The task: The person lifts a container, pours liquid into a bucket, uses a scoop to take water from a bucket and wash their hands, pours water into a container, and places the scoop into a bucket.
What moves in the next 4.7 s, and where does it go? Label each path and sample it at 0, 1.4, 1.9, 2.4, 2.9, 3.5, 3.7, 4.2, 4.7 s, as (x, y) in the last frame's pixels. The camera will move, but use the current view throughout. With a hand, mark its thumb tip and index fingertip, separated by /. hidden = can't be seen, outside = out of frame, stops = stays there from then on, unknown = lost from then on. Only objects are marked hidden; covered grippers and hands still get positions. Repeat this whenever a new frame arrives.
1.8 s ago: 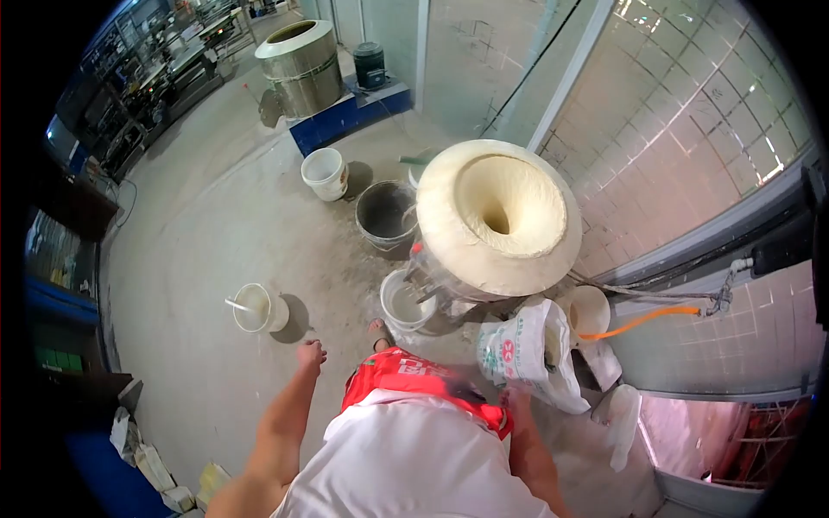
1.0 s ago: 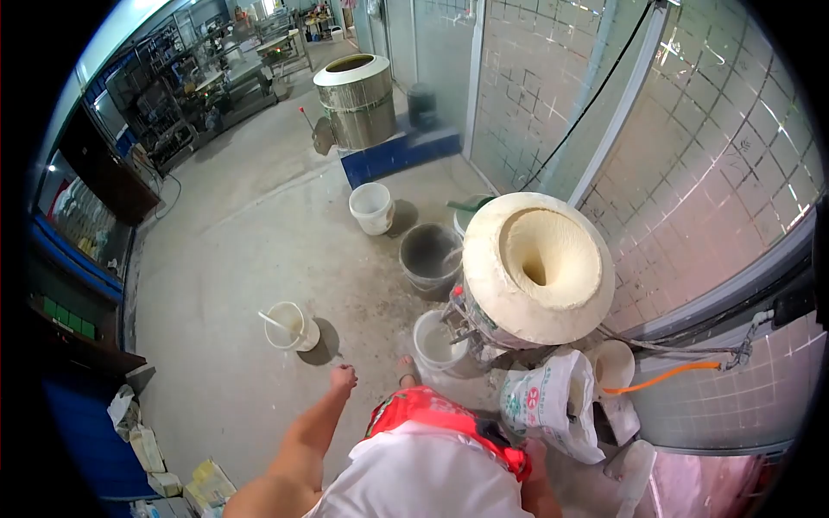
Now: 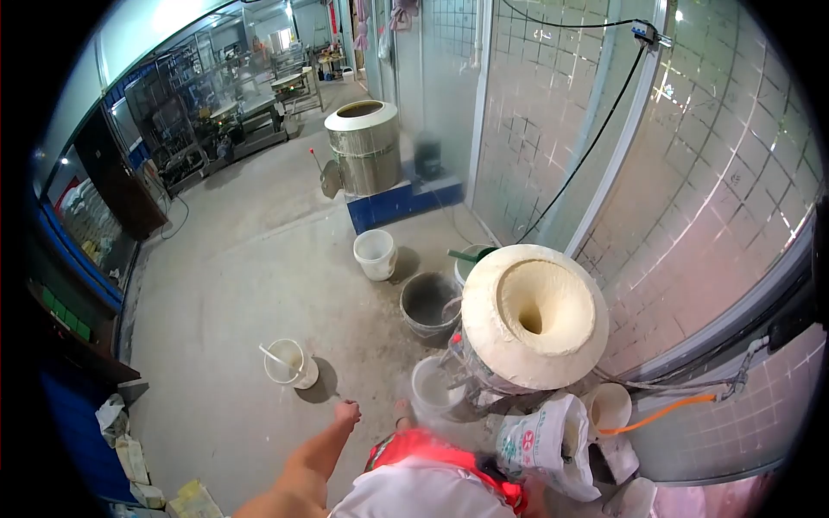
right hand: (528, 475)/(527, 470) (521, 480)/(519, 478) (522, 481)/(519, 480) (516, 483)/(516, 483) (522, 479)/(521, 477) stops

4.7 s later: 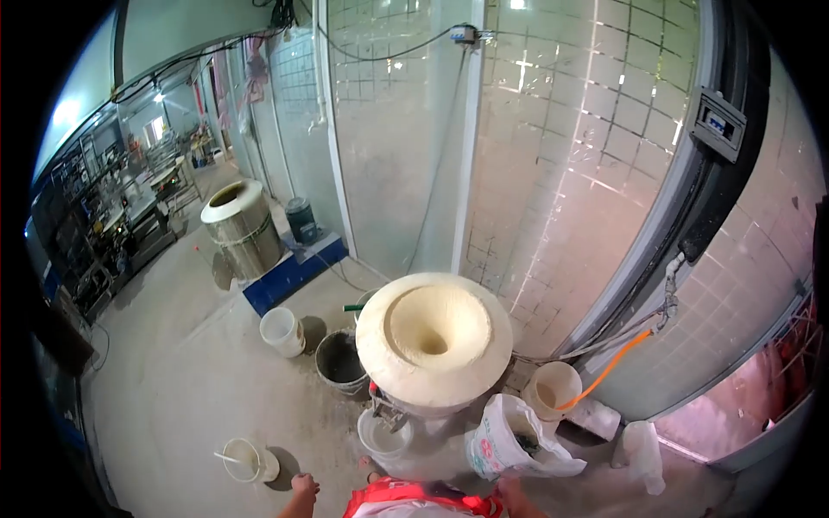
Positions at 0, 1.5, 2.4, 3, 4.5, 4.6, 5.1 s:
left hand: (308, 477)/(309, 475) (312, 475)/(312, 473) (283, 466)/(285, 465) (281, 444)/(283, 443) (286, 446)/(290, 449) stops
right hand: (500, 478)/(496, 479) (502, 487)/(502, 488) (486, 482)/(485, 479) (480, 506)/(479, 510) (464, 507)/(465, 505) (462, 499)/(463, 501) (454, 486)/(456, 488)

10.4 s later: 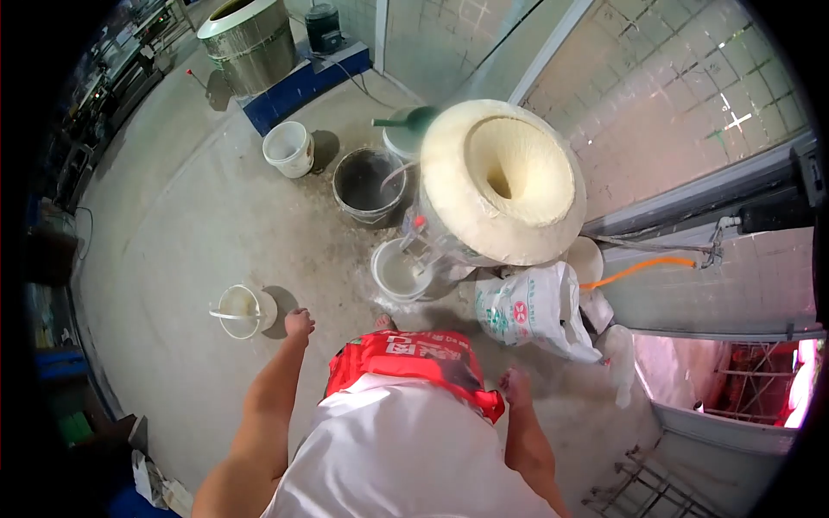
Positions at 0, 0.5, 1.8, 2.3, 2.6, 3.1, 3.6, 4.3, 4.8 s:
green plastic water scoop: (416, 122) (416, 122) (416, 122) (416, 122) (416, 122) (416, 122) (416, 122) (415, 116) (408, 99)
left hand: (307, 313)/(308, 310) (322, 361)/(322, 357) (252, 321)/(253, 321) (251, 306)/(253, 308) (251, 288)/(253, 289) (321, 131)/(320, 130) (378, 118)/(378, 117) (390, 121)/(388, 122) (391, 110)/(388, 112)
right hand: (511, 371)/(508, 372) (522, 348)/(521, 344) (367, 233)/(368, 231) (348, 182)/(350, 181) (351, 187)/(354, 184) (353, 183)/(358, 181) (353, 202)/(356, 205) (349, 185)/(351, 187) (349, 177)/(351, 179)

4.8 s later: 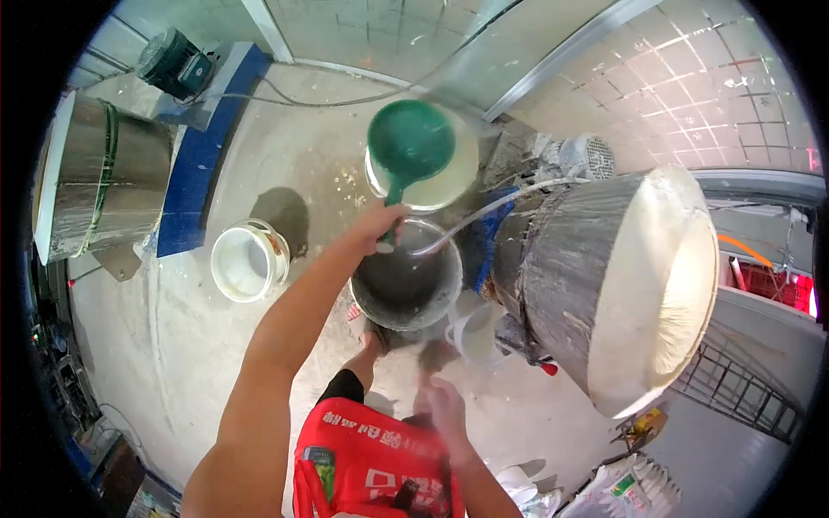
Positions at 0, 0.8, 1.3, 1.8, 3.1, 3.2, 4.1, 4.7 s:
green plastic water scoop: (409, 146) (431, 428) (441, 471) (461, 496) outside outside outside (482, 517)
left hand: (407, 213)/(402, 218) outside/(454, 517) outside outside outside outside outside outside
right hand: (433, 393)/(431, 385) (446, 413)/(448, 397) (534, 490)/(530, 489) (587, 451)/(575, 448) outside outside outside outside

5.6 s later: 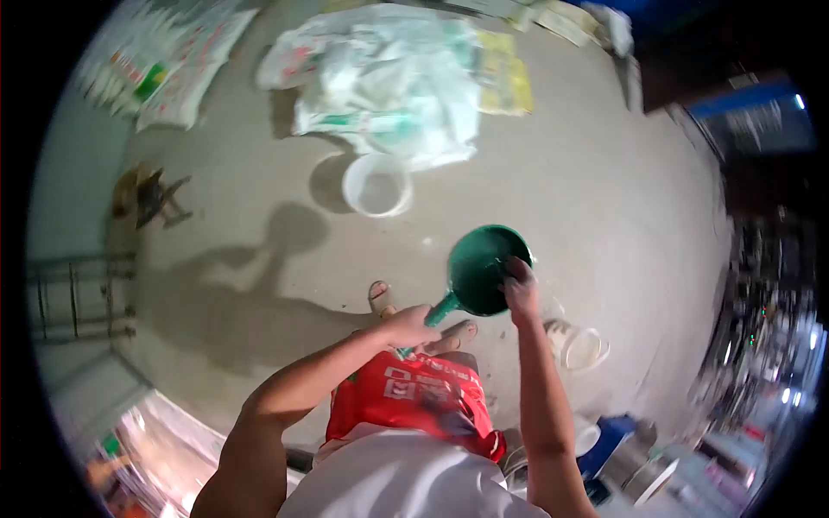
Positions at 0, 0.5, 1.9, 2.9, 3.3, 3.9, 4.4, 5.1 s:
green plastic water scoop: (486, 273) (614, 397) (627, 488) (574, 498) (563, 514) (548, 517) (554, 488) (537, 463)
left hand: (439, 335)/(432, 327) (577, 432)/(576, 425) (616, 482)/(614, 479) (572, 460)/(572, 459) (559, 504)/(560, 502) (546, 504)/(547, 503) (552, 477)/(553, 476) (544, 449)/(540, 446)
right hand: (508, 280)/(509, 260) (636, 407)/(641, 404) (421, 483)/(422, 480) (417, 323)/(416, 329) (440, 398)/(440, 400) (461, 398)/(458, 397) (461, 403)/(454, 402) (424, 386)/(422, 386)

